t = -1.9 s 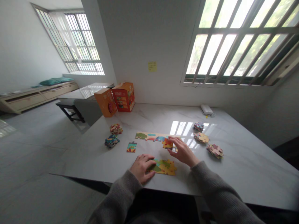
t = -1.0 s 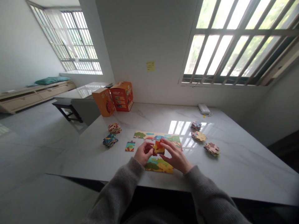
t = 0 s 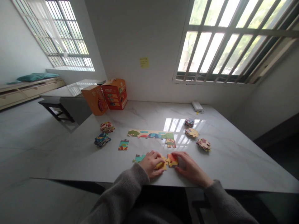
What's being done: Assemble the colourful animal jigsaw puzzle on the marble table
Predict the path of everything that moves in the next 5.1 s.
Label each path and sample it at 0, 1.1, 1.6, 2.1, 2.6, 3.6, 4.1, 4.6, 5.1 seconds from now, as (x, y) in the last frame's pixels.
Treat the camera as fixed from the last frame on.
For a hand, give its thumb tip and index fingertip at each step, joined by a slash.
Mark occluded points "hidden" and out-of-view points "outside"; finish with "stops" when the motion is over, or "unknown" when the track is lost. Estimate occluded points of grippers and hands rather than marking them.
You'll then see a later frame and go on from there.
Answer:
orange and yellow puzzle piece: (172, 160) (172, 151) (172, 152) (172, 149) (175, 158) (173, 162) (169, 162) stops
teal corner puzzle piece: (123, 145) (123, 145) (123, 145) (123, 145) (123, 145) (123, 145) (123, 145) (123, 148) (116, 164)
green and yellow puzzle strip: (149, 162) (149, 162) (149, 162) (149, 162) (149, 162) (149, 162) (149, 162) (149, 162) (136, 165)
left hand: (162, 170)/(164, 164) (168, 158)/(170, 149) (166, 150)/(171, 147) (164, 151)/(170, 144) (164, 150)/(170, 143) (151, 182)/(154, 166) (135, 165)/(139, 156) (120, 152)/(123, 147) (111, 169)/(119, 163)
right hand: (178, 167)/(173, 155) (177, 157)/(173, 151) (176, 157)/(175, 148) (177, 154)/(170, 149) (180, 166)/(171, 155) (176, 168)/(170, 159) (172, 168)/(166, 159) (171, 168)/(166, 159) (156, 171)/(150, 164)

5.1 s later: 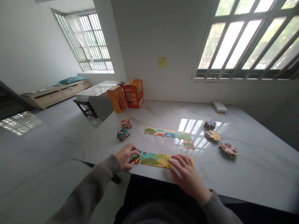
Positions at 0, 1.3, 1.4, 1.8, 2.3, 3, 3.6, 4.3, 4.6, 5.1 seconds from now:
teal corner puzzle piece: (135, 157) (137, 156) (138, 156) (144, 158) stops
green and yellow puzzle strip: (156, 160) (157, 160) (158, 160) (164, 163) stops
left hand: (132, 161)/(138, 156) (138, 169)/(143, 159) (140, 170)/(144, 160) (142, 170)/(147, 161) (137, 161)/(140, 153) (157, 178)/(163, 167) (161, 182)/(164, 168) (161, 182)/(165, 169) (161, 183)/(164, 168) (148, 151)/(151, 149)
right hand: (175, 169)/(168, 161) (161, 174)/(154, 166) (163, 175)/(155, 167) (166, 177)/(157, 168) (192, 168)/(189, 157) (199, 172)/(196, 171) (200, 173)/(197, 171) (198, 175)/(194, 174) (198, 175)/(195, 171) (200, 170)/(196, 163)

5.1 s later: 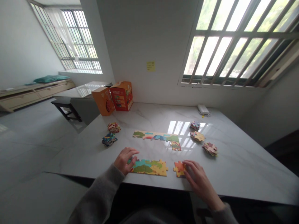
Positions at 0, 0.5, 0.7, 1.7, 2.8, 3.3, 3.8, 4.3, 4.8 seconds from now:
stack of yellow puzzle pieces: (197, 136) (197, 136) (197, 136) (197, 136) (197, 136) (196, 135) (178, 135) (154, 136) (147, 131)
left hand: (135, 156)/(139, 154) (133, 154)/(136, 154) (125, 145)/(128, 143) (110, 144)/(109, 134) (137, 142)/(140, 140) (137, 139)/(140, 139) (141, 137)/(143, 135) (154, 134)/(158, 133) (153, 132)/(152, 130)
right hand: (185, 171)/(182, 164) (181, 164)/(179, 158) (182, 163)/(179, 156) (181, 163)/(179, 156) (191, 149)/(188, 144) (191, 135)/(195, 132) unknown

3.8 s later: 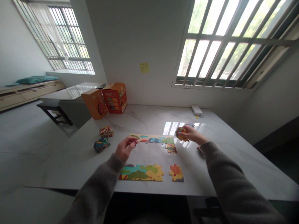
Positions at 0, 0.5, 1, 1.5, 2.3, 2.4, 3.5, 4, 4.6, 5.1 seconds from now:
stack of yellow puzzle pieces: (174, 138) (148, 140) (141, 135) (142, 136) (142, 135) (142, 136) (160, 132) (162, 126) stops
blue elephant puzzle piece: hidden hidden hidden hidden (148, 136) (147, 136) (146, 136) (149, 137) (149, 143) (151, 141)
left hand: (135, 142)/(138, 140) (149, 137)/(153, 137) (147, 136)/(146, 134) (147, 135)/(147, 134) (146, 134)/(145, 134) (148, 136)/(147, 135) (146, 134)/(146, 137) (150, 139)/(146, 140) stops

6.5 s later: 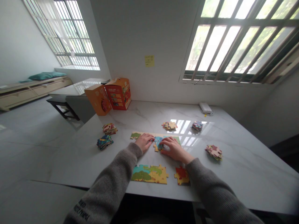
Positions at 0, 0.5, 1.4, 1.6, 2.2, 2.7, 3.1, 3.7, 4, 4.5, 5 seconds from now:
blue elephant puzzle piece: (158, 144) (152, 145) (158, 144) stops
left hand: (151, 142)/(155, 141) (147, 139)/(151, 140) (148, 141)/(151, 142) (149, 142)/(151, 141) (157, 151)/(160, 143) (157, 151)/(158, 146) (155, 151)/(157, 142) (157, 151)/(158, 143) (157, 151)/(158, 143) (154, 147)/(156, 141) (153, 146)/(156, 140)
right hand: (162, 152)/(160, 146) (156, 154)/(154, 147) (162, 152)/(160, 147) (168, 145)/(165, 141) (171, 144)/(168, 143) (171, 145)/(168, 143) (171, 146)/(168, 143) (168, 148)/(166, 143) (166, 149)/(163, 142) (163, 152)/(158, 146) (164, 149)/(160, 142)

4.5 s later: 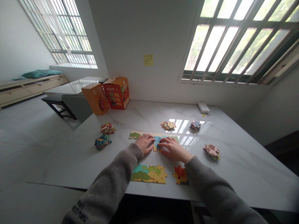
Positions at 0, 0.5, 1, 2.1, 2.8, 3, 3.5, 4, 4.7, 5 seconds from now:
yellow patterned puzzle piece: hidden hidden hidden (170, 125) (169, 125) (170, 125) (156, 133) (157, 141) (158, 146) (159, 145)
left hand: (153, 146)/(155, 141) (152, 145)/(155, 140) (144, 136)/(148, 136) (146, 138)/(149, 137) (146, 135)/(150, 135) (146, 135)/(150, 134) (152, 136)/(150, 133) (154, 142)/(154, 135) (156, 148)/(154, 141) (153, 140)/(153, 137)
right hand: (162, 152)/(157, 146) (163, 149)/(159, 142) (177, 139)/(174, 138) (170, 126)/(172, 123) (172, 123)/(172, 123) (173, 122)/(172, 123) (161, 130)/(161, 131) (161, 135)/(160, 136) (163, 153)/(160, 144) (165, 152)/(163, 145)

